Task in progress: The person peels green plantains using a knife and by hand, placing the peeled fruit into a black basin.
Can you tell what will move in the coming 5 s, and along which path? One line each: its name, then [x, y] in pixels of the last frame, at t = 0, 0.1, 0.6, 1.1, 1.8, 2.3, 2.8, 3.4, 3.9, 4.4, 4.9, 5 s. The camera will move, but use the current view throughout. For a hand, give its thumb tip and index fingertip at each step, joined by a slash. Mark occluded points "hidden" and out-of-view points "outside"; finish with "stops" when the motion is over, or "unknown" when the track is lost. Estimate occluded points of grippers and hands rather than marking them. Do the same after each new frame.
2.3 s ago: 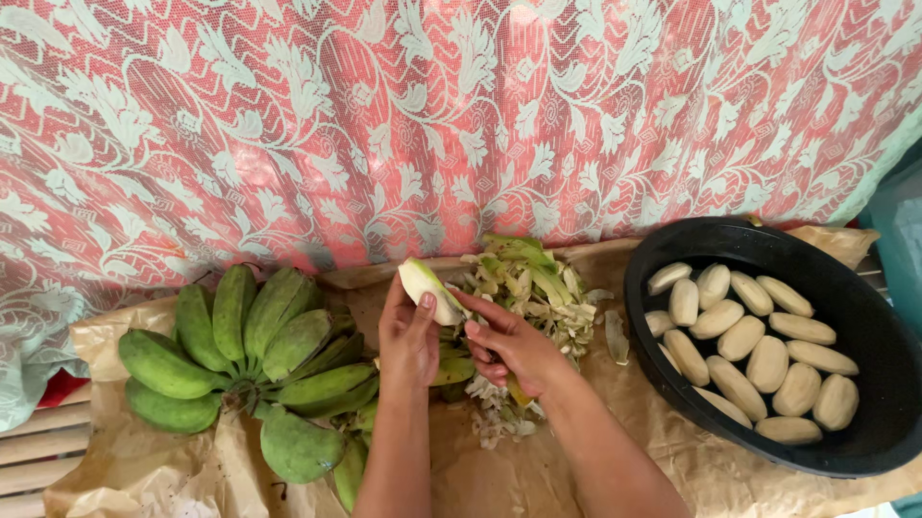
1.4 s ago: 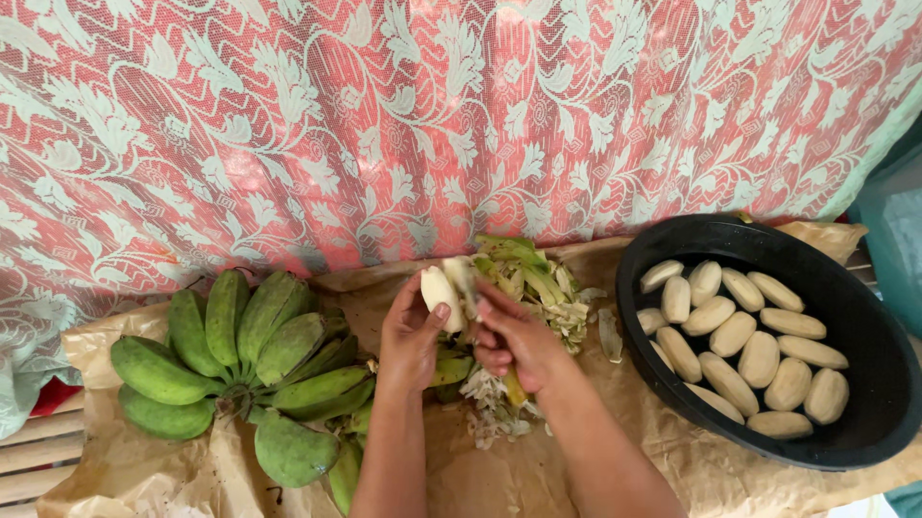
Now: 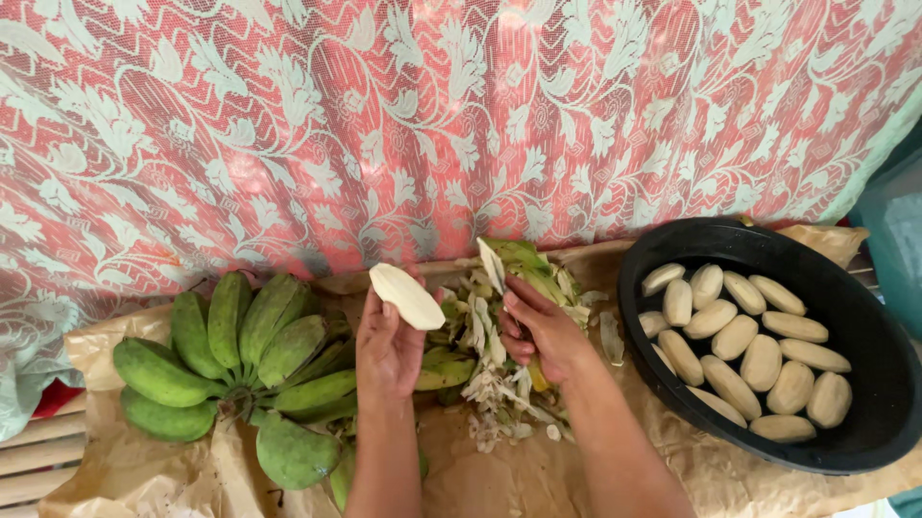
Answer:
peeled plantain: [406, 296] [410, 291] [409, 292] [423, 293] [418, 296] [427, 304] [449, 314] [456, 331] [450, 343] [432, 328] [419, 310] [421, 310]
small knife with yellow handle: [511, 309] [508, 297] [456, 341] [451, 329] [444, 342] [451, 351] [463, 337] [482, 321] [491, 339] [504, 325] [438, 357] [438, 353]
left hand: [389, 305]/[388, 265] [386, 297]/[395, 262] [387, 297]/[396, 269] [397, 300]/[414, 279] [394, 292]/[413, 270] [405, 296]/[420, 274] [429, 303]/[452, 284] [440, 313]/[460, 295] [441, 328]/[450, 309] [416, 306]/[437, 295] [397, 298]/[417, 292] [397, 300]/[422, 291]
right hand: [509, 296]/[502, 274] [498, 300]/[514, 261] [442, 356]/[445, 292] [442, 339]/[452, 282] [446, 365]/[437, 305] [451, 372]/[449, 292] [461, 357]/[465, 274] [482, 341]/[470, 285] [495, 352]/[466, 311] [500, 303]/[482, 281] [433, 380]/[430, 304] [434, 376]/[432, 302]

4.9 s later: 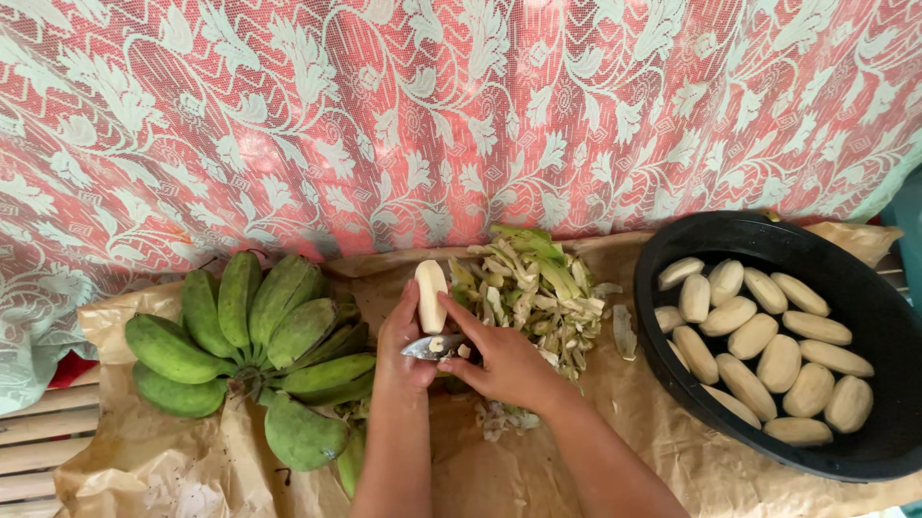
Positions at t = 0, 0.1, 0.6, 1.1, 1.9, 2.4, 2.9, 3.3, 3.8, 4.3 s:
peeled plantain: [431, 298] [433, 298] [436, 301] [449, 302] [465, 324] [449, 308] [454, 313] [450, 309] [448, 320] [445, 309]
small knife with yellow handle: [449, 347] [449, 342] [482, 310] [465, 341] [501, 300] [473, 323] [480, 317] [466, 337] [488, 311] [486, 312]
left hand: [409, 285]/[429, 279] [409, 287]/[434, 279] [415, 286]/[435, 277] [430, 287]/[446, 270] [452, 301]/[468, 289] [435, 290]/[453, 274] [441, 295]/[453, 276] [435, 295]/[455, 277] [437, 295]/[457, 283] [424, 289]/[448, 282]
right hand: [444, 370]/[443, 292] [444, 365]/[445, 291] [473, 329]/[476, 268] [458, 367]/[470, 276] [493, 316]/[484, 280] [463, 345]/[473, 268] [471, 339]/[474, 271] [464, 360]/[476, 277] [477, 329]/[471, 279] [472, 331]/[481, 264]

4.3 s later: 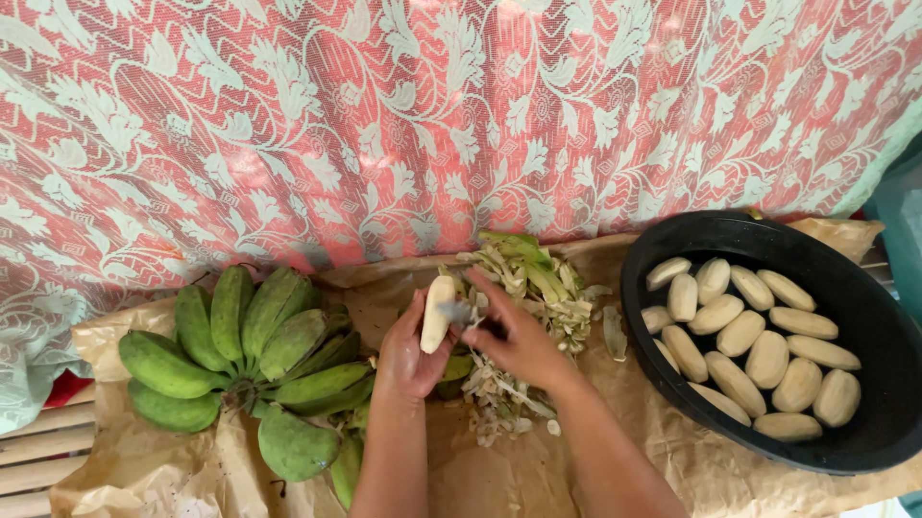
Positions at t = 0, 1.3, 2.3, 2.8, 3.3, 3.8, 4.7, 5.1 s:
small knife with yellow handle: [474, 315] [445, 354] [474, 327] [492, 304] [463, 333] [467, 329] [456, 336] [445, 357]
left hand: [415, 295]/[439, 287] [410, 290]/[442, 295] [440, 308]/[454, 291] [417, 295]/[444, 286] [422, 299]/[443, 291] [398, 293]/[432, 289] [410, 296]/[440, 296] [408, 296]/[439, 294]
right hand: [462, 335]/[467, 268] [441, 376]/[451, 285] [468, 348]/[465, 287] [482, 311]/[479, 271] [452, 356]/[461, 272] [458, 350]/[466, 272] [453, 361]/[457, 282] [446, 381]/[446, 294]

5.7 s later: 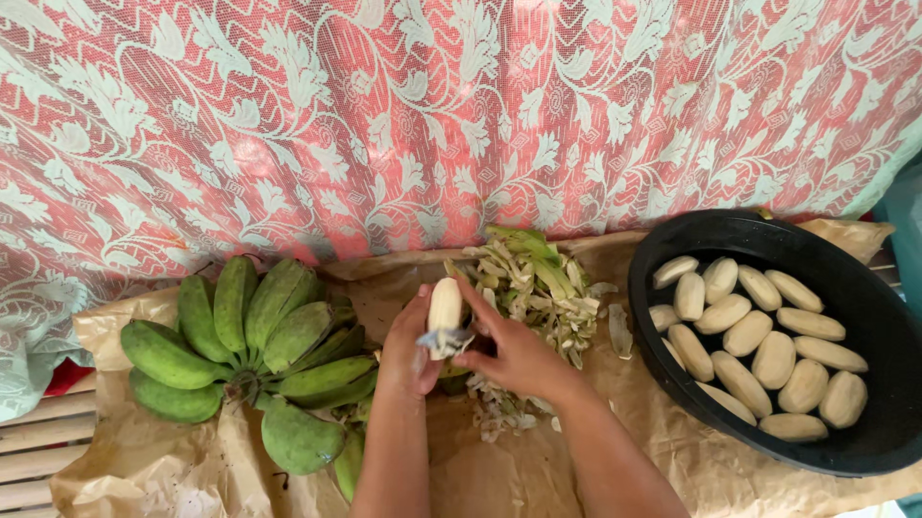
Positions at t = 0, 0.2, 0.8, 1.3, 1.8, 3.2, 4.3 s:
peeled plantain: [444, 312] [445, 316] [449, 318] [453, 324] [454, 331] [459, 326] [439, 320]
small knife with yellow handle: [462, 341] [466, 340] [469, 332] [472, 329] [494, 315] [479, 325] [493, 314]
left hand: [422, 293]/[445, 286] [423, 293]/[447, 285] [428, 295]/[451, 286] [438, 296]/[460, 289] [442, 296]/[468, 298] [452, 309]/[469, 285] [420, 293]/[449, 290]
right hand: [457, 363]/[462, 273] [465, 365]/[471, 276] [459, 356]/[463, 277] [468, 352]/[468, 282] [489, 320]/[474, 291] [472, 346]/[472, 282] [487, 330]/[480, 278]

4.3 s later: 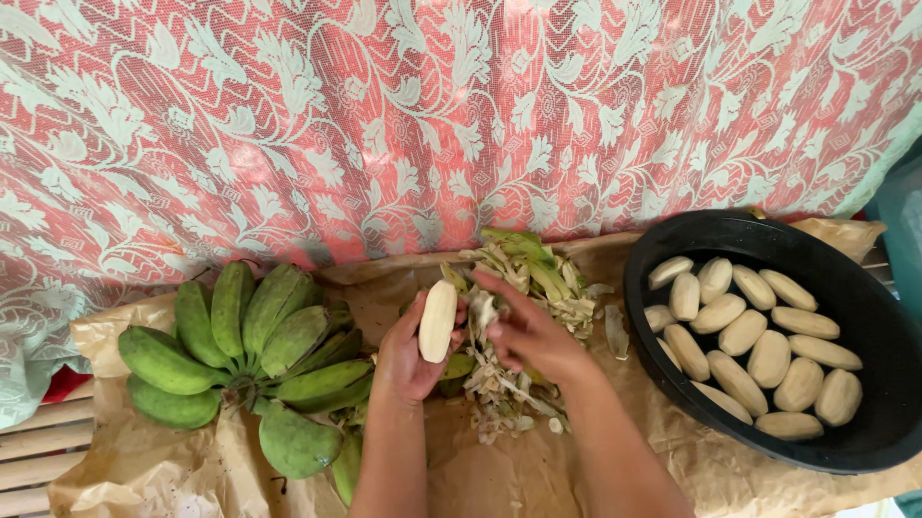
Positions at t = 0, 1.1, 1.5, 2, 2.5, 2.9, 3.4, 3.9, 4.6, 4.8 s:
peeled plantain: [438, 321] [445, 335] [430, 315] [440, 323] [442, 328] [448, 330] [449, 340] [448, 341] [448, 337] [437, 330]
small knife with yellow handle: [491, 314] [488, 315] [450, 357] [481, 305] [477, 309] [469, 334] [485, 317] [487, 318] [495, 304] [515, 303]
left hand: [418, 294]/[447, 291] [431, 304]/[454, 299] [406, 292]/[436, 295] [419, 295]/[442, 295] [423, 296]/[450, 292] [431, 301]/[452, 296] [437, 303]/[463, 308] [439, 304]/[461, 308] [435, 300]/[457, 300] [402, 294]/[443, 298]
right hand: [485, 330]/[478, 278] [480, 328]/[466, 292] [449, 379]/[444, 289] [469, 321]/[489, 253] [470, 332]/[464, 284] [458, 356]/[456, 284] [481, 333]/[468, 299] [481, 327]/[469, 294] [488, 315]/[479, 281] [507, 299]/[501, 272]

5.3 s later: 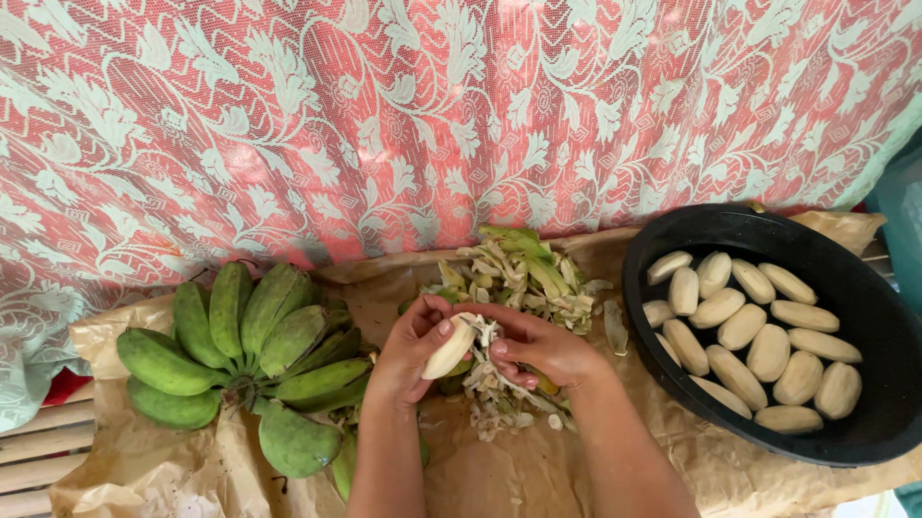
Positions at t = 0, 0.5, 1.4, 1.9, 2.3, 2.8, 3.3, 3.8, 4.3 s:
peeled plantain: [449, 347] [446, 353] [420, 323] [433, 330] [405, 319] [671, 245] [679, 283] stops
small knife with yellow handle: [493, 340] [494, 337] [459, 341] [471, 330] [494, 298] [509, 298] [508, 294] [518, 316] [497, 319]
single green plantain: [455, 368] [455, 368] [455, 368] [455, 368] [455, 368] [455, 368] [458, 369] [472, 302] [467, 307]
left hand: [449, 321]/[449, 313] [448, 321]/[449, 314] [403, 299]/[423, 281] [420, 301]/[441, 289] [375, 290]/[402, 277] [701, 248]/[646, 209] [437, 373]/[453, 328] [478, 317]/[468, 278] [477, 329]/[471, 294]
right hand: [492, 345]/[462, 311] [491, 347]/[467, 323] [451, 367]/[448, 285] [462, 355]/[457, 289] [482, 303]/[478, 268] [494, 293]/[496, 263] [501, 306]/[498, 278] [514, 319]/[498, 270] [493, 334]/[482, 289]

